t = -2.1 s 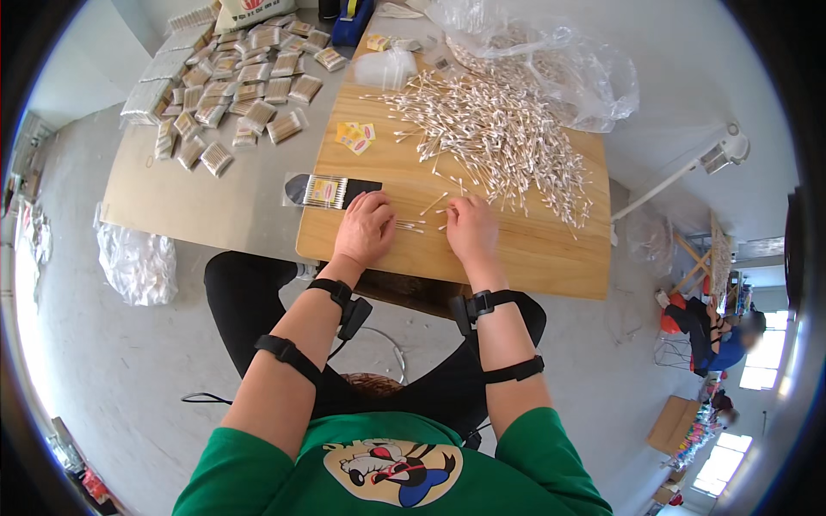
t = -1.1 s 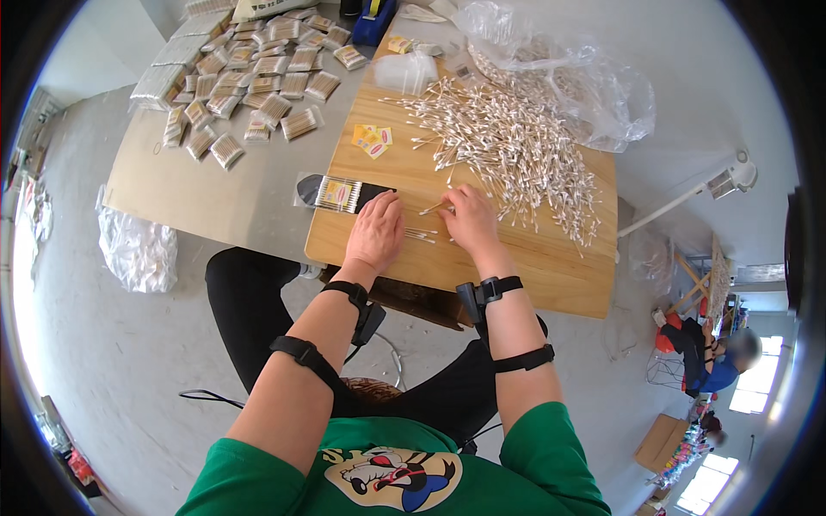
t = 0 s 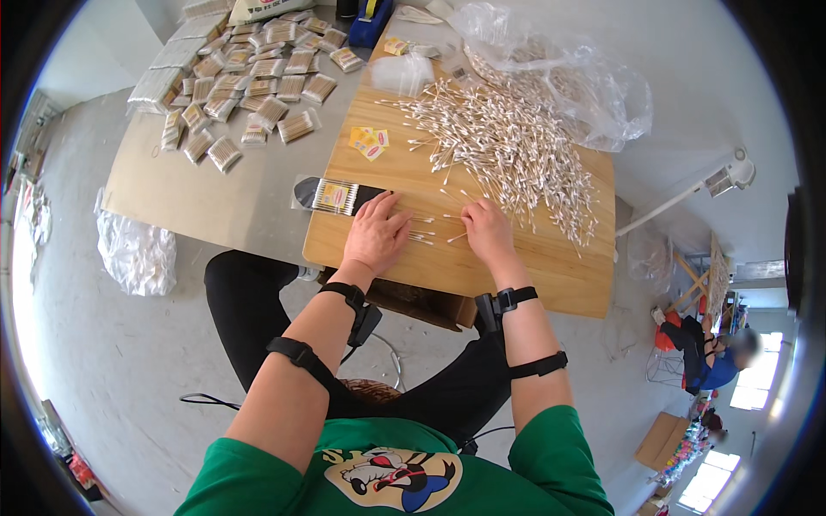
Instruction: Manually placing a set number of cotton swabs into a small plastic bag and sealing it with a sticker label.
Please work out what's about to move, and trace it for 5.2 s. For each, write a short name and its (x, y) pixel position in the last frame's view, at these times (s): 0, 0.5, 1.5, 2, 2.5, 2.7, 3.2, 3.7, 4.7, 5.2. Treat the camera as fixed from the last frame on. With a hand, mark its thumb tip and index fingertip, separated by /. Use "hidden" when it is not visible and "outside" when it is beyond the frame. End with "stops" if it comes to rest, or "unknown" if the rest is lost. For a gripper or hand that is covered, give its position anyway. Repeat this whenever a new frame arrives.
left hand: (407, 223)/(409, 213) (408, 225)/(406, 211) (406, 225)/(400, 210) (404, 224)/(397, 212) (403, 221)/(397, 208) (403, 220)/(397, 205) stops
right hand: (464, 219)/(467, 218) (438, 207)/(442, 205) (481, 234)/(482, 227) (442, 219)/(445, 198) (442, 306)/(438, 289) (446, 288)/(450, 285) (455, 232)/(463, 245) stops

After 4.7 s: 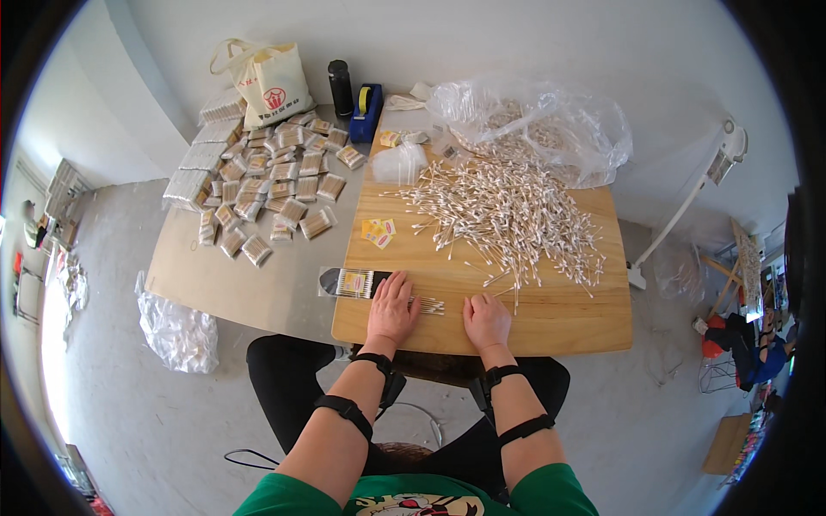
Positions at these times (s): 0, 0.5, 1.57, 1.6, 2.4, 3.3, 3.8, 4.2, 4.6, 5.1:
right hand: (467, 301)/(475, 309) (469, 300)/(477, 308) (442, 197)/(445, 183) (444, 200)/(447, 188) (424, 244)/(416, 228) (481, 280)/(484, 273) (450, 284)/(452, 285) (451, 281)/(457, 278) (464, 285)/(469, 285) (439, 292)/(442, 288)

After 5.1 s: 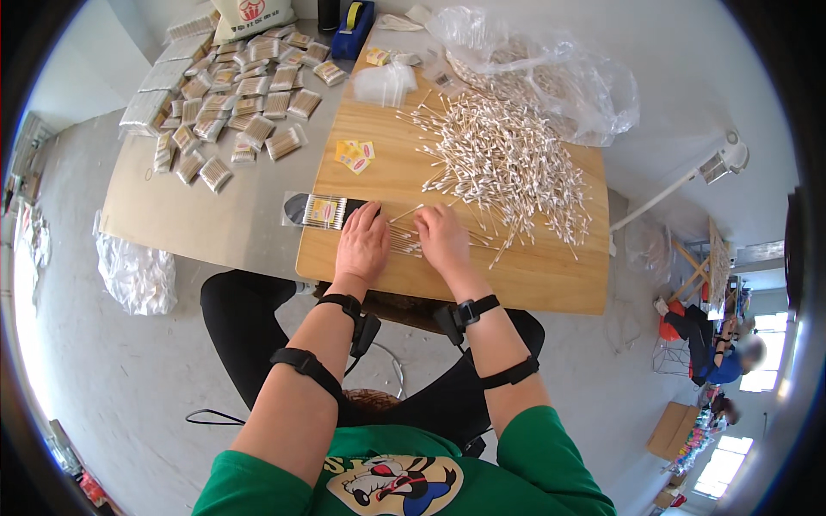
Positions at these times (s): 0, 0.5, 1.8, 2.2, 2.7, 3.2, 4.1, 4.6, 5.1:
left hand: (387, 227)/(384, 215) (386, 228)/(382, 221) (389, 227)/(384, 222) (388, 226)/(385, 215) (388, 227)/(385, 220) (370, 221)/(371, 206) (380, 218)/(383, 201) (394, 252)/(391, 220) (397, 253)/(391, 219)
right hand: (416, 227)/(419, 223) (423, 216)/(427, 215) (456, 240)/(459, 237) (405, 227)/(407, 225) (418, 264)/(434, 232) (400, 255)/(426, 217) (389, 249)/(413, 216) (403, 261)/(425, 223) (395, 252)/(408, 218)

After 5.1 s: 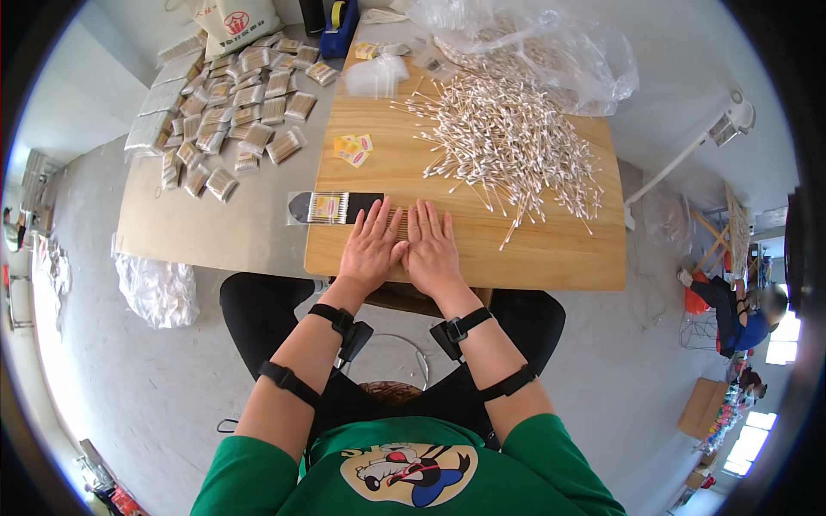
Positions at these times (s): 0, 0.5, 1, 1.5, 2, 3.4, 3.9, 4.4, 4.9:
right hand: (404, 242)/(414, 206) (403, 238)/(411, 205) (402, 238)/(410, 204) (428, 235)/(421, 235) (423, 233)/(420, 233) (414, 234)/(421, 233) (411, 230)/(417, 229) (420, 221)/(426, 220) (427, 228)/(432, 231)

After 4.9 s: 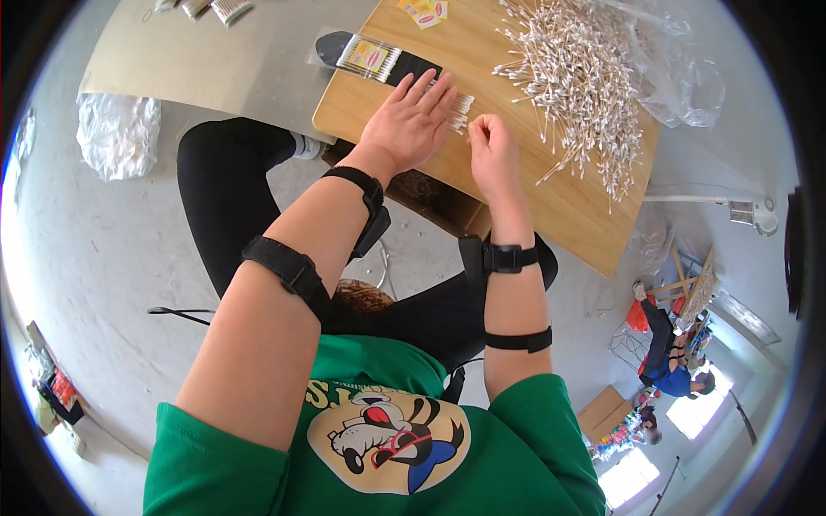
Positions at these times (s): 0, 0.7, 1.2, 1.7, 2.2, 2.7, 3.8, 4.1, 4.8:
right hand: (469, 126)/(472, 131) (457, 199)/(465, 183) (467, 129)/(461, 122) (465, 133)/(459, 130) (472, 134)/(466, 129) (471, 133)/(465, 124) (469, 130)/(465, 112) (468, 128)/(465, 109) (467, 128)/(467, 105)

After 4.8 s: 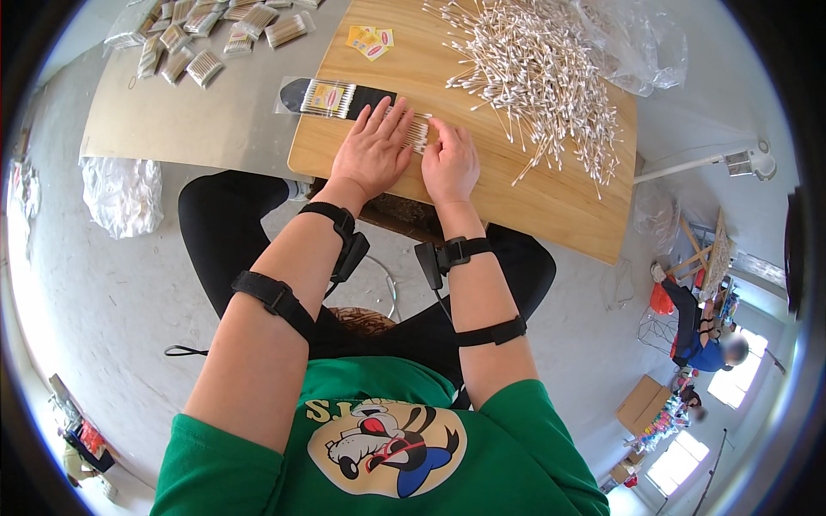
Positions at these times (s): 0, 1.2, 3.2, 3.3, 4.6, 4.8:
small bunch of cotton swabs: (416, 130) (411, 135) (393, 115) (395, 113) (377, 111) (375, 111)
right hand: (436, 145)/(432, 123) (442, 135)/(452, 119) (395, 133)/(421, 100) (395, 132)/(421, 99) (379, 131)/(402, 92) (378, 132)/(400, 91)

